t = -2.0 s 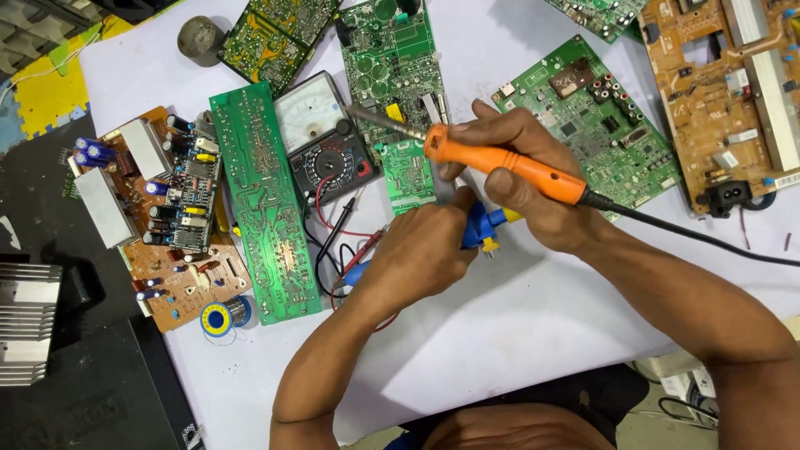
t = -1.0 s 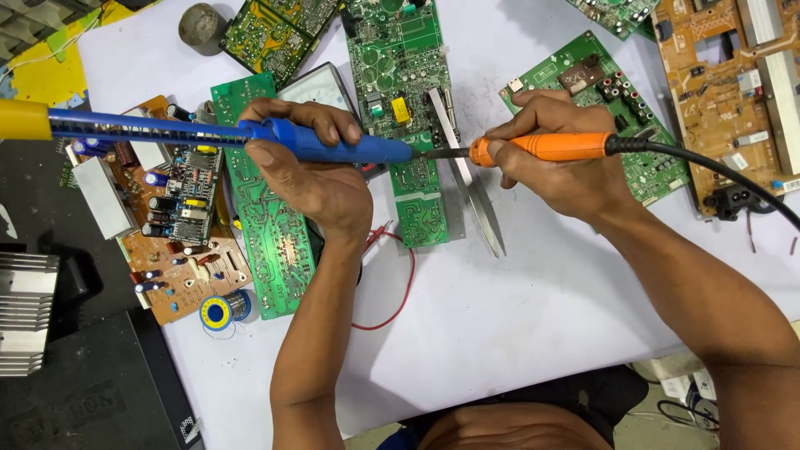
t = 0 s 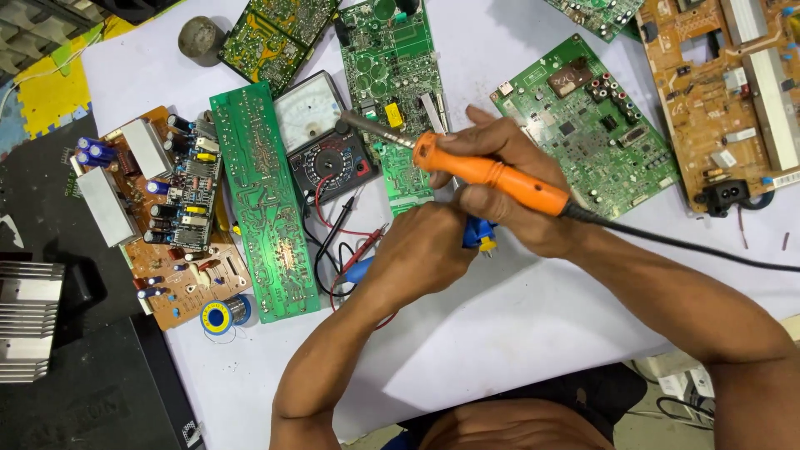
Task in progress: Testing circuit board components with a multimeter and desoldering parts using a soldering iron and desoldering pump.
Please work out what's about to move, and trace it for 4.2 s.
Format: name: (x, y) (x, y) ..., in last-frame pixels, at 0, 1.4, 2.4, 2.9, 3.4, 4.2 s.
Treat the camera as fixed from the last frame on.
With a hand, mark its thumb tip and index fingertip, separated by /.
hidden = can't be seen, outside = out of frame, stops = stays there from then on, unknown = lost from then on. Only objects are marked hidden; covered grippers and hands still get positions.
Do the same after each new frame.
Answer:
blue desoldering pump: (465, 235) (227, 144) (266, 119) (238, 144) (325, 128) (323, 153)
orange soldering iron: (488, 172) (541, 156) (546, 136) (523, 158) (678, 54) (571, 125)
left hand: (465, 247)/(456, 231) (216, 164)/(256, 127) (303, 142)/(314, 114) (225, 154)/(269, 122) (384, 167)/(360, 144) (370, 200)/(357, 162)
right hand: (469, 198)/(452, 158) (510, 143)/(511, 147) (503, 124)/(514, 136) (478, 155)/(491, 161) (680, 50)/(659, 24) (525, 115)/(532, 116)

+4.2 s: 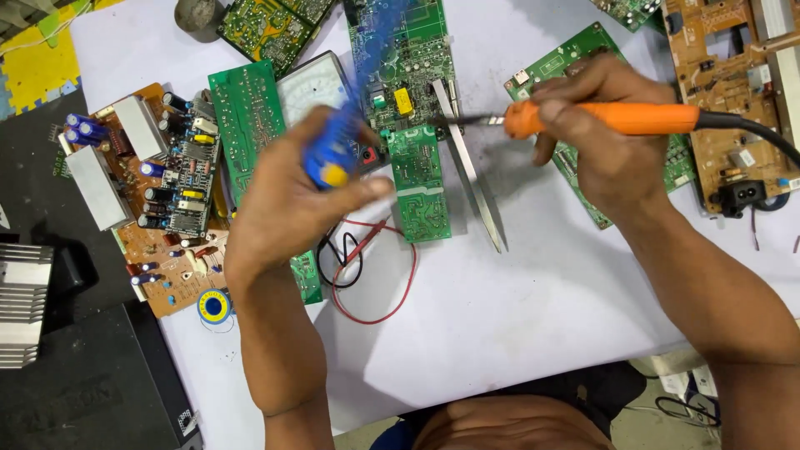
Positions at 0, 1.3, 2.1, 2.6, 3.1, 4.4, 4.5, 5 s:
blue desoldering pump: (335, 140) (134, 124) (227, 157) (287, 197) stops
metal tweezers: (468, 166) (468, 166) (468, 166) (468, 166) (507, 66) (505, 100) stops
small green circuit board with white stripe: (420, 184) (420, 184) (420, 184) (420, 184) (445, 177) (456, 205) stops
red multimeter probe: (366, 240) (366, 240) (366, 240) (366, 240) (366, 240) (348, 238) (348, 236) (360, 149)
black multimeter probe: (349, 214) (349, 214) (349, 214) (349, 214) (349, 214) (349, 214) (349, 214) (360, 188)
left hand: (383, 191)/(369, 150) (124, 100)/(117, 85) (252, 154)/(194, 106) (313, 220)/(285, 168) (453, 214)/(412, 159) (329, 258)/(338, 223) (327, 257)/(339, 213) (332, 195)/(353, 180)

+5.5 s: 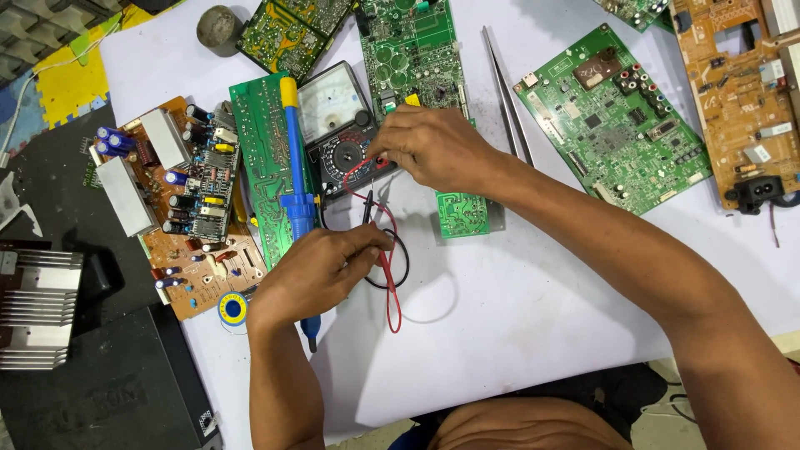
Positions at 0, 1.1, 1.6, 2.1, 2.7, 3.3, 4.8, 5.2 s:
small green circuit board with white stripe: (462, 206) (462, 206) (462, 206) (462, 206) (462, 206) (462, 206) (463, 156) (462, 159)
red multimeter probe: (382, 256) (394, 193) (455, 156) (466, 148) (505, 125) (494, 112) (488, 120) (485, 122)
black multimeter probe: (368, 209) (380, 233) (374, 215) (367, 217) (320, 180) (375, 177) (344, 185) (356, 175)
left hand: (370, 252)/(387, 251) (386, 204)/(374, 194) (376, 256)/(389, 209) (382, 201)/(376, 178) (329, 162)/(332, 146) (408, 159)/(410, 153) (348, 152)/(347, 153) (370, 160)/(369, 163)
right hand: (385, 151)/(379, 158) (404, 197)/(359, 174) (454, 161)/(437, 148) (463, 148)/(450, 137) (476, 121)/(467, 111) (471, 122)/(466, 104) (457, 144)/(458, 134) (457, 144)/(458, 133)

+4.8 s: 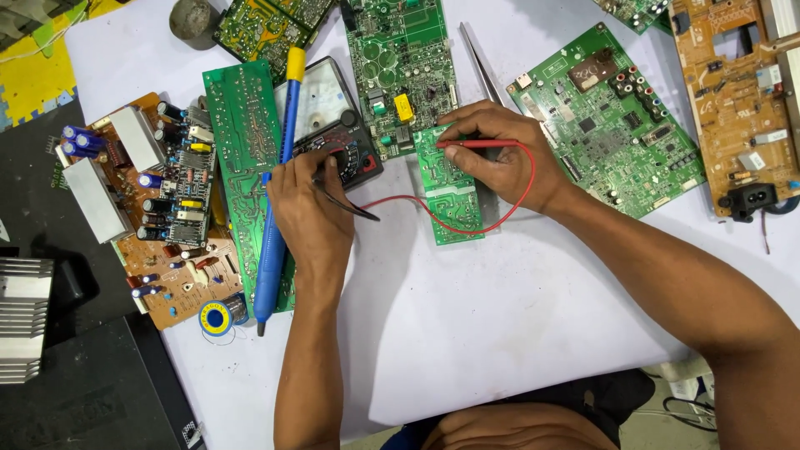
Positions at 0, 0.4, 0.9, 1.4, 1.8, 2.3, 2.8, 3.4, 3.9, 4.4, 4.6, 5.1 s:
small green circuit board with white stripe: (449, 185) (448, 187) (449, 186) (449, 191) (449, 192) (450, 196) (453, 196) (458, 216) (458, 209) (455, 202) stops
red multimeter probe: (475, 144) (473, 144) (475, 143) (471, 163) (471, 168) (468, 173) (466, 173) (459, 201) (467, 179) (461, 179) (462, 169) (464, 170)
black multimeter probe: (328, 195) (340, 186) (347, 187) (351, 186) (331, 181) (343, 184) (352, 185) (365, 194) (315, 159) (321, 167) (326, 165) (337, 166)
left hand: (331, 160)/(330, 162) (354, 170)/(353, 172) (358, 169)/(358, 169) (365, 172)/(365, 172) (357, 170)/(356, 167) (365, 169)/(365, 168) (372, 165)/(372, 165) (411, 186)/(411, 180) (344, 152)/(369, 164) (346, 182)/(347, 172) (345, 183)/(347, 171) (349, 186)/(352, 177)
right hand: (444, 154)/(445, 143) (444, 154)/(445, 142) (444, 154)/(445, 142) (441, 172)/(440, 159) (440, 179)/(437, 172) (439, 181)/(435, 173) (438, 180)/(433, 171) (428, 204)/(425, 197) (438, 192)/(430, 182) (429, 185)/(424, 170) (433, 175)/(430, 163) (434, 172)/(430, 163)

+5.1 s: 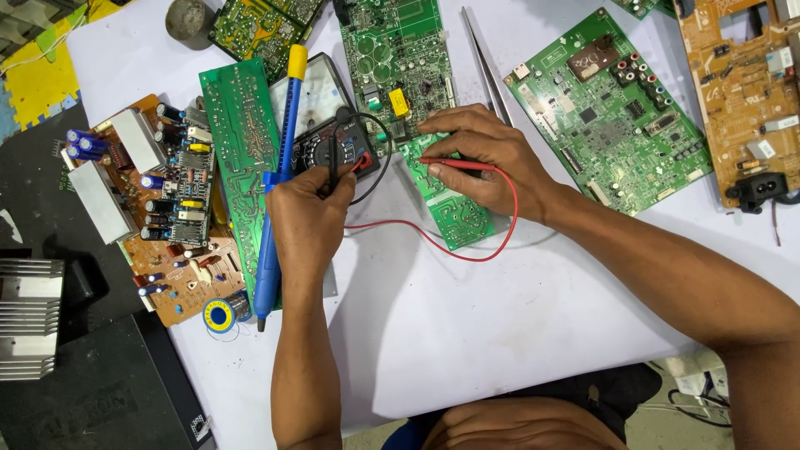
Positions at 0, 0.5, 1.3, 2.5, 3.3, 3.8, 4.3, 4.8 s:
red multimeter probe: (458, 164) (459, 164) (465, 168) (486, 171) (474, 177) (483, 168) stops
black multimeter probe: (332, 162) (340, 164) (331, 152) (390, 213) stops
left hand: (345, 183)/(348, 174) (338, 176)/(344, 169) (345, 150)/(333, 130) (411, 201)/(412, 187) (411, 197)/(408, 181) stops
right hand: (428, 167)/(423, 157) (428, 168)/(424, 158) (430, 168)/(431, 161) (453, 175)/(448, 162) (445, 181)/(438, 166) (455, 169)/(449, 157) stops

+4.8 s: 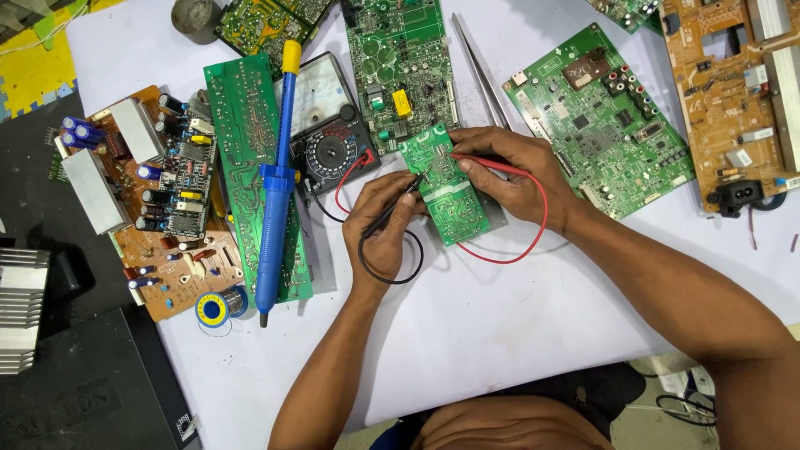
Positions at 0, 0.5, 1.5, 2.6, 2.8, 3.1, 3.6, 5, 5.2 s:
right hand: (462, 162)/(459, 153) (466, 168)/(461, 160) (455, 174)/(450, 163) (463, 182)/(456, 173) (466, 182)/(459, 173) (466, 184)/(459, 172) (458, 183)/(451, 169) (455, 168)/(451, 156) (458, 164)/(452, 150)

